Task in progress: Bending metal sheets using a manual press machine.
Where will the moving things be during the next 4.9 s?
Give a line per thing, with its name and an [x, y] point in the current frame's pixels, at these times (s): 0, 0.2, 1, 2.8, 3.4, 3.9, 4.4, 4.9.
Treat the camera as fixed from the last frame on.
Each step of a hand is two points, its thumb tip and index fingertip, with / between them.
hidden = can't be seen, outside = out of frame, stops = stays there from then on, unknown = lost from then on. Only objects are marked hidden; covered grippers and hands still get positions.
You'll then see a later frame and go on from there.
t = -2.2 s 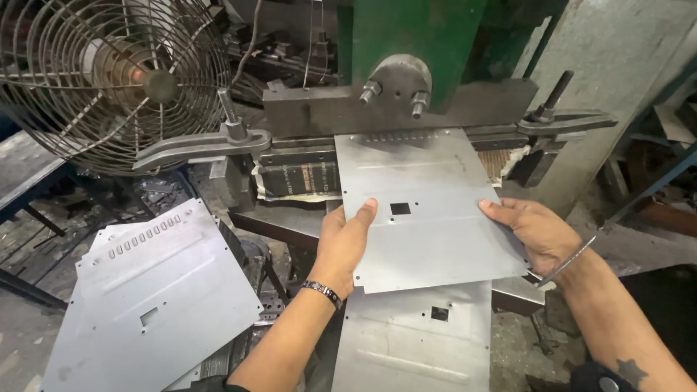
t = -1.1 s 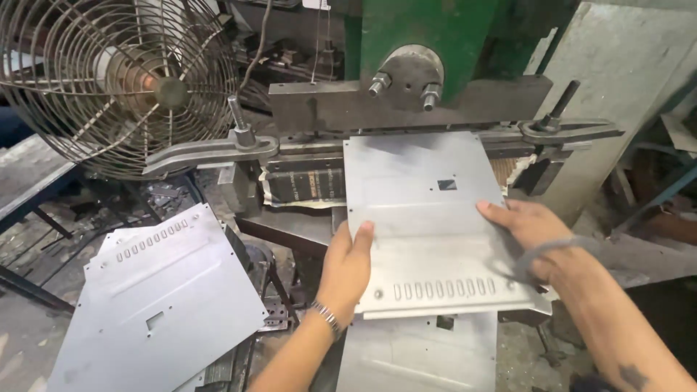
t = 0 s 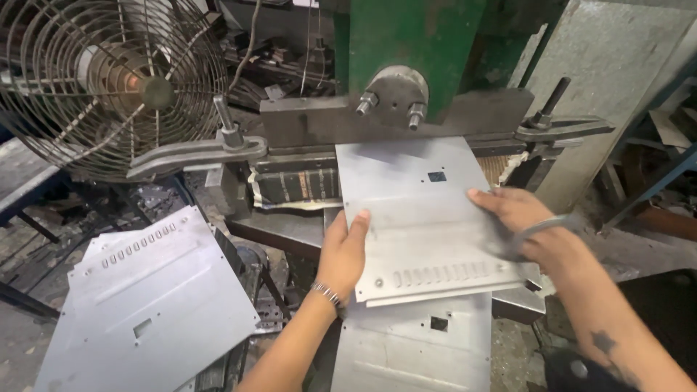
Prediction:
grey metal sheet with vents and square hole: [427, 216] [426, 222] [413, 330] [416, 345] stops
grey metal sheet with vents and square hole: [153, 310] [153, 310] hidden [95, 340] [150, 364] [292, 305] [425, 218] [429, 215]
left hand: [363, 217]/[365, 218] [364, 227]/[362, 215] [357, 317]/[359, 323] outside [194, 356]/[139, 345] [256, 324]/[210, 294] [366, 224]/[375, 220] [368, 223]/[375, 220]
right hand: [476, 195]/[474, 204] [490, 198]/[487, 203] [483, 339]/[473, 347] [424, 312]/[424, 305] [286, 349]/[290, 330] [376, 316]/[375, 310] [486, 213]/[478, 222] [488, 211]/[476, 220]

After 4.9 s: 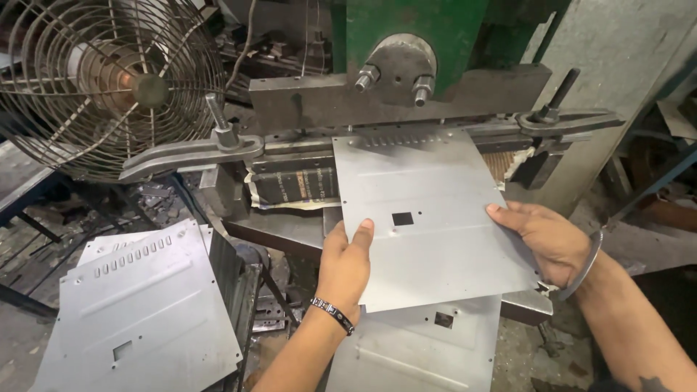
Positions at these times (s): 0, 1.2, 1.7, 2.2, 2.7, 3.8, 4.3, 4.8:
grey metal sheet with vents and square hole: [430, 216] [421, 288] [426, 215] [425, 213] [427, 218] [421, 316] [417, 342] [417, 342]
grey metal sheet with vents and square hole: [142, 319] [142, 319] [142, 319] [142, 319] [142, 319] [142, 319] [146, 309] [217, 285]
left hand: [368, 221]/[375, 218] [322, 240]/[268, 198] [351, 206]/[359, 213] [351, 204]/[359, 213] [357, 226]/[357, 215] [351, 317]/[357, 329] [174, 314]/[122, 302] unknown
right hand: [492, 207]/[480, 217] [465, 259]/[455, 258] [479, 198]/[465, 210] [478, 196]/[468, 208] [481, 210]/[475, 214] [471, 358]/[469, 348] [508, 341]/[533, 341] [424, 335]/[423, 327]

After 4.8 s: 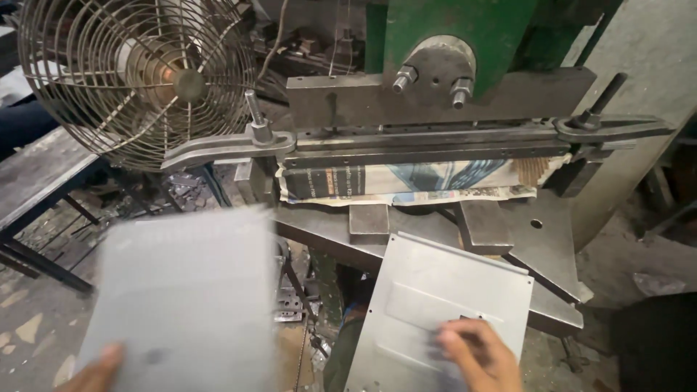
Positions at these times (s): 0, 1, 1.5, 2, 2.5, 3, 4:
grey metal sheet with vents and square hole: [250, 274] [465, 216] [465, 211] [464, 316] [465, 207] [467, 211] [458, 314]
right hand: [452, 335]/[450, 327] [508, 203]/[500, 215] [514, 202]/[522, 203] [447, 280]/[449, 257] [516, 184]/[515, 186] [513, 185]/[511, 188] [514, 339]/[557, 328]

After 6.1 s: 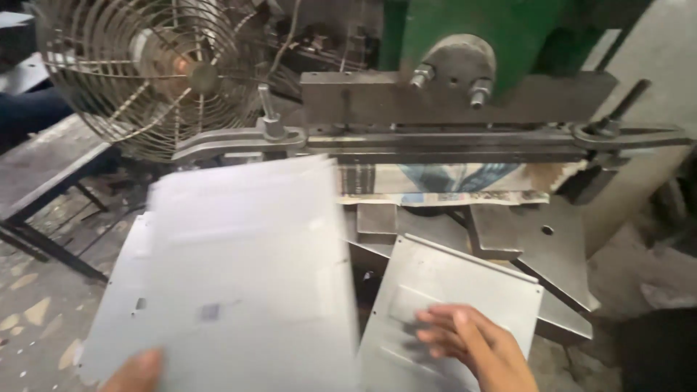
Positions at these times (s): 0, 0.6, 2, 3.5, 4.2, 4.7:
grey metal sheet with vents and square hole: hidden [474, 218] [462, 252] [457, 225] [456, 328] [460, 332]
right hand: [466, 309]/[437, 310] [534, 213]/[527, 220] [508, 233]/[503, 243] [526, 239]/[521, 242] [491, 369]/[517, 367] [498, 372]/[508, 363]

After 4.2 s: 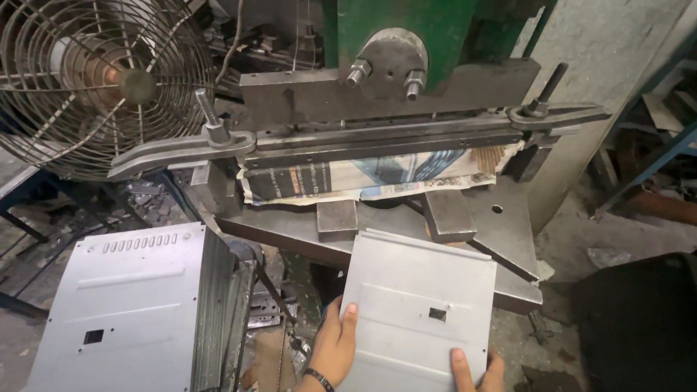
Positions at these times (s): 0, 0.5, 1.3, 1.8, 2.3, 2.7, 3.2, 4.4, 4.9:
grey metal sheet with vents and square hole: [419, 318] [422, 322] [412, 318] [409, 340] stops
grey metal sheet with vents and square hole: [125, 310] [125, 310] [125, 310] [132, 326] [238, 283] [394, 221] [416, 211] [398, 294] [416, 211]
left hand: [349, 306]/[341, 297] [356, 301]/[330, 287] [340, 291]/[346, 295] [65, 350]/[24, 370] unknown
right hand: [458, 352]/[481, 346] [465, 354]/[474, 343] [462, 349]/[473, 338] [531, 321]/[536, 321] [417, 313]/[408, 303] [454, 203]/[440, 218] [461, 187]/[457, 198] [413, 264]/[422, 252] [457, 174]/[461, 192]

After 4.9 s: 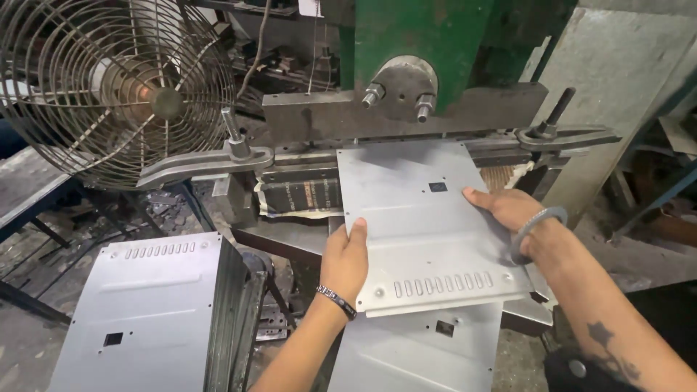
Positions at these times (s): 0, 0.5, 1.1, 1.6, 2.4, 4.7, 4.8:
grey metal sheet with vents and square hole: [427, 226] [428, 224] [427, 226] [429, 332] [422, 326] stops
grey metal sheet with vents and square hole: [144, 316] [144, 316] [144, 316] [144, 316] [144, 316] [102, 375] [171, 342]
left hand: [360, 220]/[367, 234] [361, 219]/[369, 224] [364, 238]/[367, 229] [354, 338]/[342, 317] [68, 284]/[64, 305] [165, 386]/[154, 350] [184, 376]/[184, 338]
right hand: [467, 192]/[472, 210] [469, 189]/[471, 207] [482, 202]/[474, 208] unknown

